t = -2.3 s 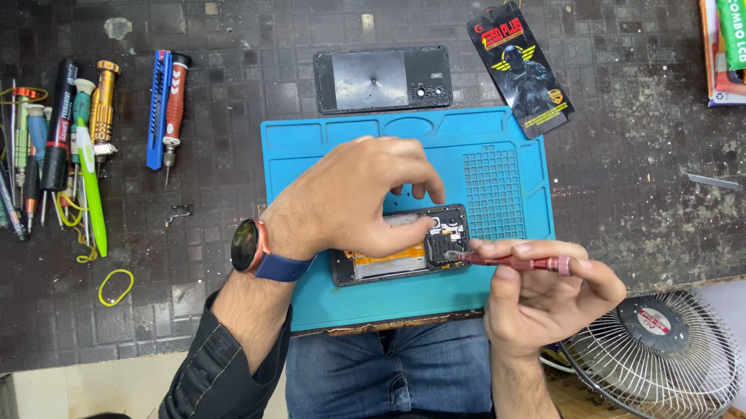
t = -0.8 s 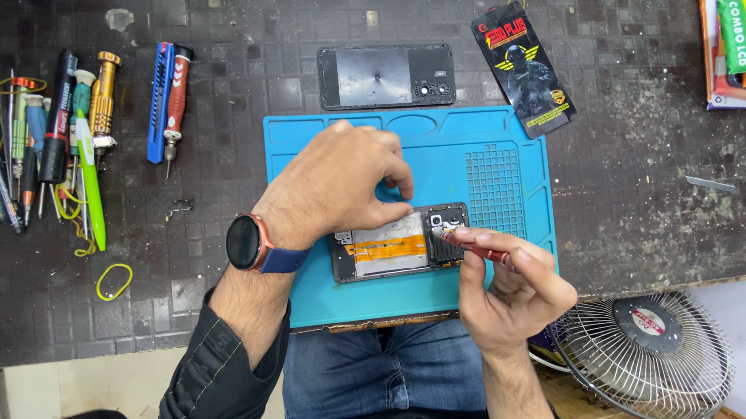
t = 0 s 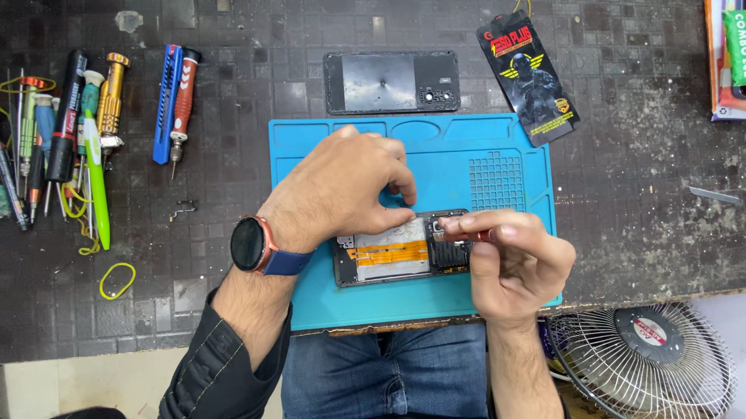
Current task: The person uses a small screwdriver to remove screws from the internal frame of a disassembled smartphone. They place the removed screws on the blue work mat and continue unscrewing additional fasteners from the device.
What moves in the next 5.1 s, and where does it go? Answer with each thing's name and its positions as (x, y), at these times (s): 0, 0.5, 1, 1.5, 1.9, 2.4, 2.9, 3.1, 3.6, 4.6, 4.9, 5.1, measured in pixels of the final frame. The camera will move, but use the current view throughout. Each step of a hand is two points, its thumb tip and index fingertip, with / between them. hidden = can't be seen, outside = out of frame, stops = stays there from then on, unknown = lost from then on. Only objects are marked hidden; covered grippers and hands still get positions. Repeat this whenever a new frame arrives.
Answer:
red precision screwdriver: (471, 235) (470, 236) (470, 231) (472, 232) (476, 235) (468, 240) (472, 232) (474, 233) (475, 233) (472, 233) (481, 221) (495, 224)
left hand: (406, 216)/(403, 203) (408, 217)/(403, 202) (407, 218)/(402, 203) (406, 218)/(403, 203) (407, 219)/(402, 204) (407, 219)/(402, 204) (407, 219)/(402, 203) (407, 218)/(404, 203) (408, 218)/(406, 203) (407, 216)/(407, 200) (414, 221)/(418, 206) (420, 238)/(422, 220)
right hand: (480, 236)/(512, 225) (460, 239)/(509, 228) (465, 235)/(506, 221) (472, 237)/(516, 225) (472, 237)/(519, 225) (453, 252)/(499, 239) (460, 235)/(511, 222) (467, 241)/(513, 228) (458, 236)/(508, 223) (453, 241)/(508, 222) (464, 231)/(510, 198) (481, 228)/(542, 200)

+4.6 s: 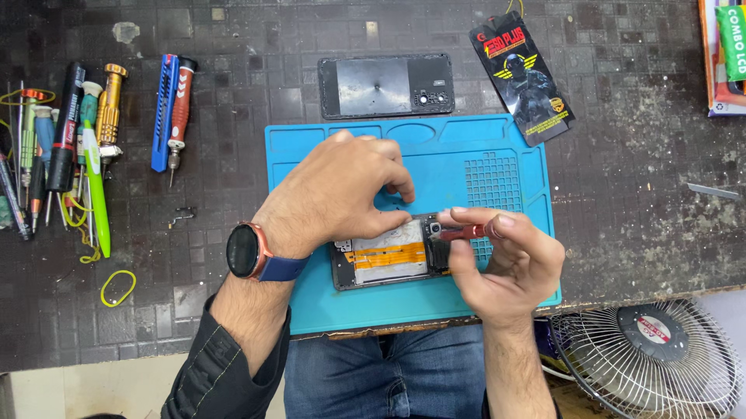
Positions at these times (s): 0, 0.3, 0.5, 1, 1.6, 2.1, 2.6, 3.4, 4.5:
red precision screwdriver: (466, 233) (476, 221) (489, 223) (500, 214) (481, 208) (467, 218) (462, 216) (481, 221) (467, 215)
left hand: (402, 217)/(402, 201) (409, 222)/(412, 207) (415, 239)/(416, 221) (415, 226)/(411, 220) (395, 205)/(401, 199) (397, 208)/(401, 198) (396, 208)/(401, 198) (386, 197)/(399, 194) (395, 199)/(401, 198)
right hand: (449, 241)/(501, 221) (460, 231)/(503, 197) (476, 227)/(536, 198) (491, 213)/(555, 196) (468, 211)/(519, 183) (448, 223)/(498, 200) (450, 222)/(496, 210) (470, 219)/(518, 220) (450, 221)/(502, 206)

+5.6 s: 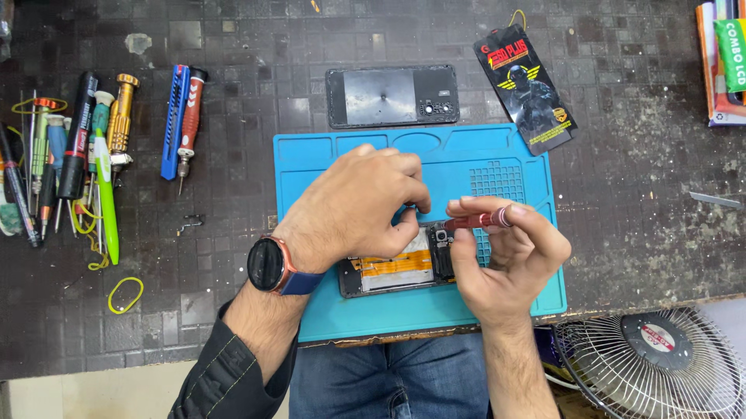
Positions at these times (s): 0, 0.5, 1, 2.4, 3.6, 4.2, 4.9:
red precision screwdriver: (476, 221) (481, 217) (480, 211) (534, 211) (525, 212) (520, 210) (530, 206)
left hand: (411, 219)/(418, 213) (408, 219)/(418, 215) (412, 225)/(423, 216) (408, 206)/(405, 202) (411, 208)/(405, 198) (417, 212)/(413, 203) (428, 215)/(418, 209)
right hand: (453, 229)/(513, 215) (458, 225)/(516, 207) (459, 226)/(512, 191) (514, 213)/(591, 193) (512, 213)/(562, 193) (506, 210)/(565, 189) (522, 204)/(583, 188)

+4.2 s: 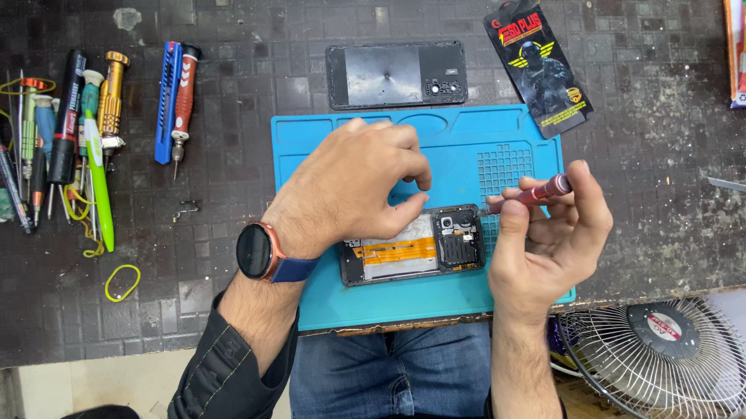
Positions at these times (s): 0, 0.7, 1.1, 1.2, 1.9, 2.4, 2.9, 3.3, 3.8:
red precision screwdriver: (528, 198) (538, 194) (540, 196) (539, 197) (528, 204) (526, 206) (525, 208) (508, 233) (515, 239)
left hand: (420, 200)/(415, 191) (431, 203)/(421, 197) (431, 205)/(422, 190) (439, 214)/(430, 194) (429, 196)/(419, 182) stops
right hand: (513, 199)/(576, 177) (531, 192)/(596, 175) (531, 193)/(596, 183) (531, 195)/(600, 186) (526, 200)/(567, 175) (523, 199)/(560, 176) (524, 202)/(559, 183) (507, 224)/(548, 221) (512, 227)/(562, 239)

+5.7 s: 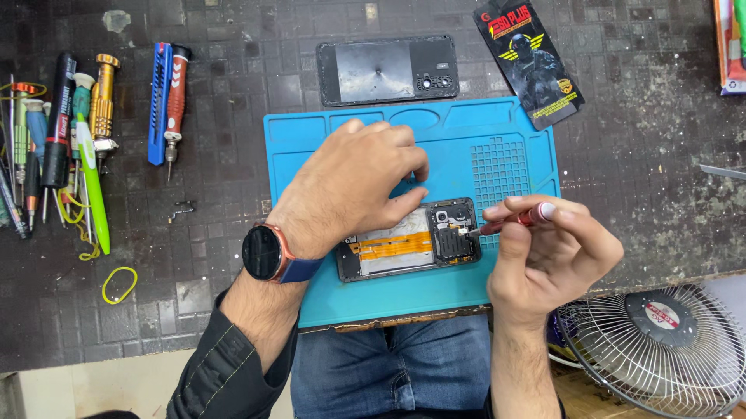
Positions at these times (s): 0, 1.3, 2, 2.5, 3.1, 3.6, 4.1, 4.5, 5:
red precision screwdriver: (511, 221) (530, 220) (387, 246) (382, 251) (378, 261) (383, 258) (386, 260) stops
left hand: (423, 197)/(411, 182) (441, 231)/(444, 217) (382, 212)/(381, 181) (380, 220)/(380, 194) (391, 217)/(393, 204) stops
right hand: (511, 222)/(562, 215) (541, 226)/(604, 205) (386, 247)/(406, 228) (383, 251)/(401, 238) (364, 276)/(381, 257) (380, 260)/(390, 252) (387, 262)/(403, 253) (385, 264)/(403, 253) (372, 276)/(406, 259)

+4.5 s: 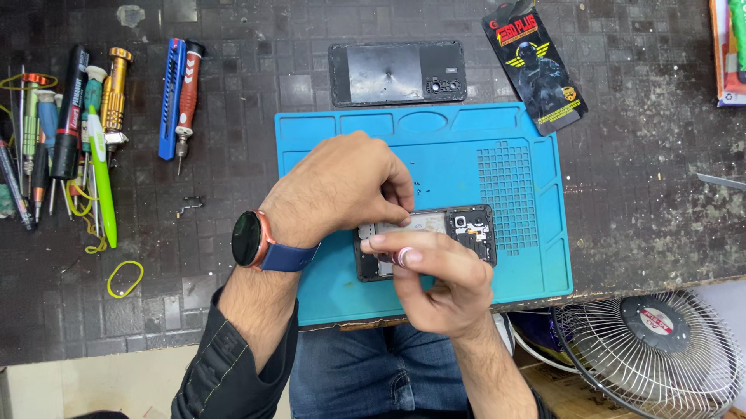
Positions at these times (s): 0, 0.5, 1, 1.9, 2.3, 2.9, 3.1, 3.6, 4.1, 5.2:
red precision screwdriver: (394, 257) (399, 259) (401, 259) (401, 252) (408, 250) (402, 253) (398, 259) (404, 250) stops
left hand: (400, 218)/(400, 206) (399, 217)/(400, 206) (402, 216)/(401, 206) (399, 219)/(401, 208) (401, 220)/(400, 207) (403, 219)/(401, 206) (403, 219)/(401, 206) (401, 217)/(401, 206) (403, 215)/(402, 205) (397, 195)/(399, 182)
right hand: (392, 263)/(412, 252) (379, 275)/(416, 258) (377, 267)/(413, 253) (394, 257)/(416, 243) (397, 255)/(420, 245) (381, 258)/(423, 246) (390, 266)/(425, 257) (380, 257)/(415, 246) (406, 250)/(435, 219) (387, 261)/(421, 221)

